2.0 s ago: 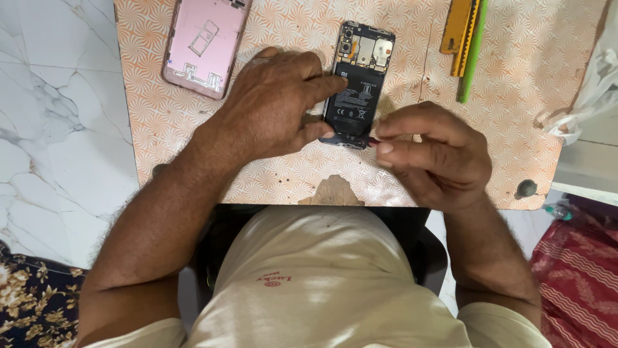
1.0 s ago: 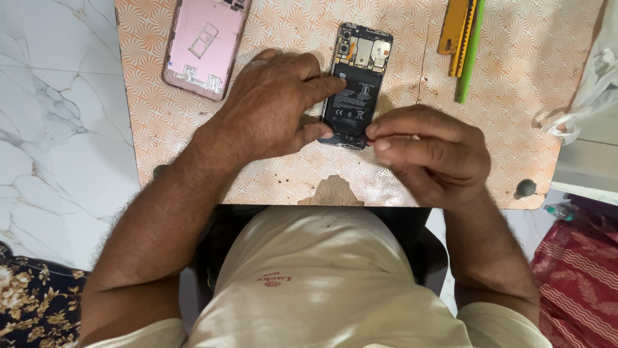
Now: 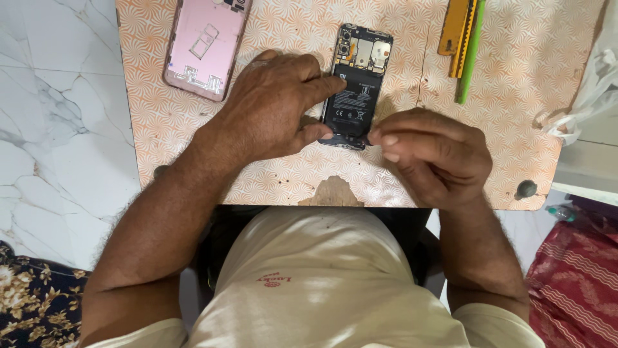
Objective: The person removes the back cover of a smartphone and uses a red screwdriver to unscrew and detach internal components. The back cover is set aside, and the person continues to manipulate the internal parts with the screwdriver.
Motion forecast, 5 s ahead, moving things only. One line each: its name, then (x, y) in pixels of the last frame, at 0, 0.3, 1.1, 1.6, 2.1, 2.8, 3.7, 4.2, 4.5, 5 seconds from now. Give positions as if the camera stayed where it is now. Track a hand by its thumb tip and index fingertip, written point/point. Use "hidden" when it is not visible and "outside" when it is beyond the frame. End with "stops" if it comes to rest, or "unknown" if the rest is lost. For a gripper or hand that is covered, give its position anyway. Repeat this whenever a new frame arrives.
red screwdriver: (370, 141) (372, 141) (391, 131) (416, 89) (395, 47) (396, 15) outside (434, 50) (408, 80) (394, 85)
opened smartphone with black battery: (356, 87) (357, 87) (356, 87) (356, 81) (355, 66) (349, 66) (355, 67) (356, 60) (360, 49) (360, 48)
left hand: (326, 140)/(338, 85) (326, 140)/(338, 85) (327, 138)/(339, 86) (334, 152)/(345, 100) (343, 102)/(334, 77) (246, 51)/(246, 58) (338, 128)/(344, 73) (328, 127)/(338, 74) (332, 119)/(338, 63) (314, 114)/(336, 63)
right hand: (380, 151)/(385, 141) (380, 152)/(385, 139) (406, 133)/(416, 112) (439, 83)/(460, 53) (421, 39)/outside outside outside (459, 35)/(475, 12) (418, 75)/(448, 55) (398, 84)/(427, 74)

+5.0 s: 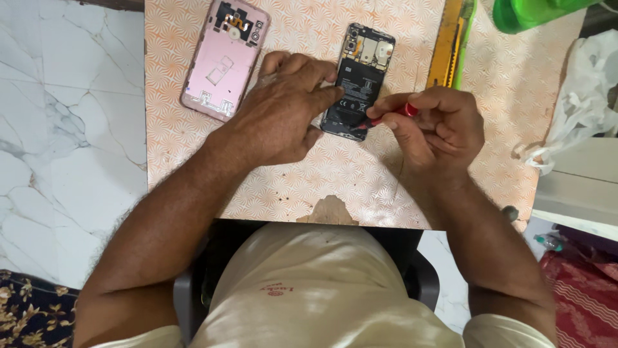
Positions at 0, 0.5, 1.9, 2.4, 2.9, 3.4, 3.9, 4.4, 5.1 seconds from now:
red screwdriver: (388, 116) (369, 107) (451, 66) (456, 62) (454, 63) (449, 65) (430, 70) (428, 70) (420, 75)
opened smartphone with black battery: (358, 82) (358, 81) (354, 112) (353, 115) (352, 116) stops
left hand: (315, 138)/(337, 94) (318, 134)/(339, 96) (336, 154)/(346, 111) (331, 158)/(343, 117) (330, 161)/(342, 118) (328, 164)/(341, 119) (325, 170)/(339, 124) stops
right hand: (392, 115)/(417, 107) (376, 103)/(401, 89) (478, 59)/(508, 47) (483, 56)/(512, 46) (479, 58)/(505, 46) (469, 57)/(498, 46) (449, 64)/(478, 57) (445, 65)/(474, 53) (417, 81)/(437, 62)

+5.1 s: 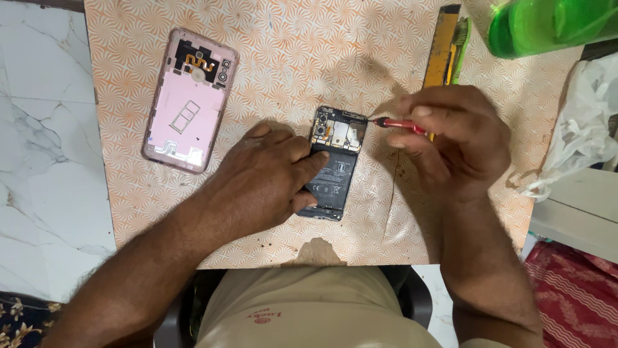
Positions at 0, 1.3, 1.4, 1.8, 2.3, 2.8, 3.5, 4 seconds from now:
right hand: (403, 131)/(424, 113) (408, 126)/(416, 112) (407, 127)/(415, 114) (402, 124)/(412, 108) (406, 121)/(418, 102) (407, 122)/(416, 106) (401, 126)/(407, 111) (400, 124)/(408, 108)

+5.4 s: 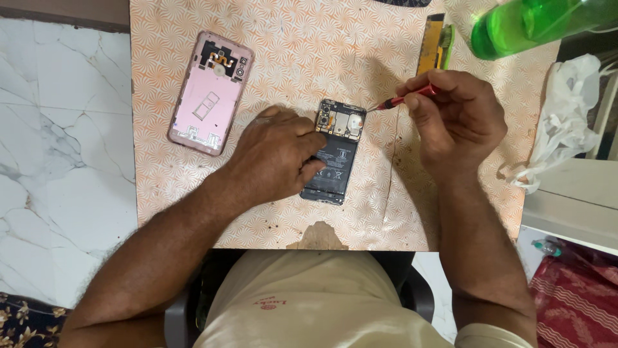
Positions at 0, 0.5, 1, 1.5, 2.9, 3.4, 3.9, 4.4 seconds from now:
red screwdriver: (402, 99) (400, 100) (394, 112) (401, 106) (394, 102) (385, 101) (392, 101) (370, 94)
left hand: (319, 170)/(321, 148) (319, 171)/(320, 148) (335, 155)/(328, 129) (305, 118)/(299, 118) (325, 179)/(330, 136) (324, 182)/(329, 140) (327, 188)/(332, 143) (327, 187)/(332, 144)
right hand: (414, 95)/(433, 80) (413, 96)/(433, 79) (413, 106)/(438, 87) (423, 98)/(454, 81) (407, 99)/(435, 85) (398, 99)/(424, 84) (409, 93)/(438, 81) (382, 90)/(409, 72)

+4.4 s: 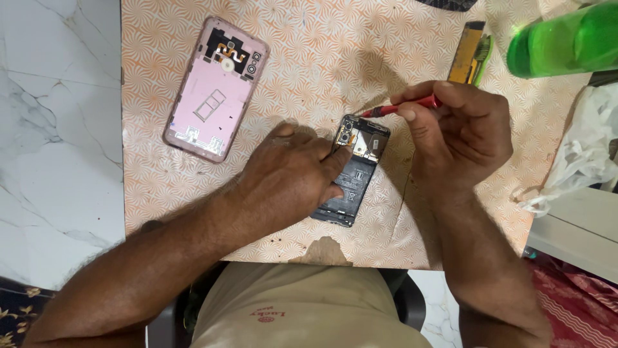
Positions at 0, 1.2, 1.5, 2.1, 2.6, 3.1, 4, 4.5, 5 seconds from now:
red screwdriver: (396, 108) (371, 117) (373, 116) (373, 115) (373, 113) (378, 111) (373, 114) (374, 117) (378, 112)
right hand: (410, 105)/(445, 90) (376, 120)/(383, 107) (375, 121)/(380, 108) (385, 115)/(391, 103) (383, 114)/(387, 106) (382, 115)/(389, 100) (380, 119)/(383, 106) (384, 120)/(389, 107) (383, 119)/(392, 104)

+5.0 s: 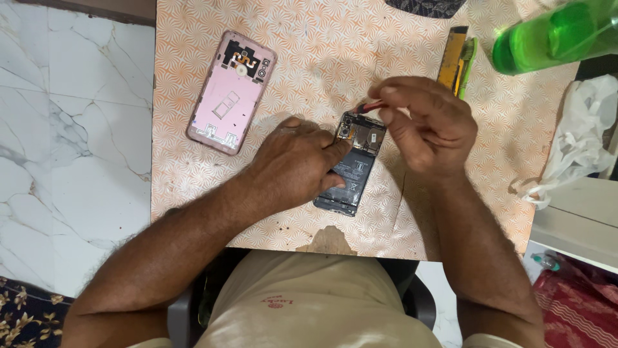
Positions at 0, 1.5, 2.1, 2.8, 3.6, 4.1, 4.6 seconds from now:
red screwdriver: (373, 105) (389, 100) (411, 100) (414, 103) (391, 120) (381, 121) (370, 122)
left hand: (336, 191)/(345, 149) (344, 158)/(338, 136) (299, 110)/(293, 121) (338, 163)/(328, 136) (339, 182)/(326, 145) stops
right hand: (378, 112)/(384, 98) (408, 101)/(422, 79) (434, 98)/(458, 75) (392, 113)/(396, 94) (371, 127)/(375, 119) (361, 127)/(363, 115) (354, 126)/(356, 111)

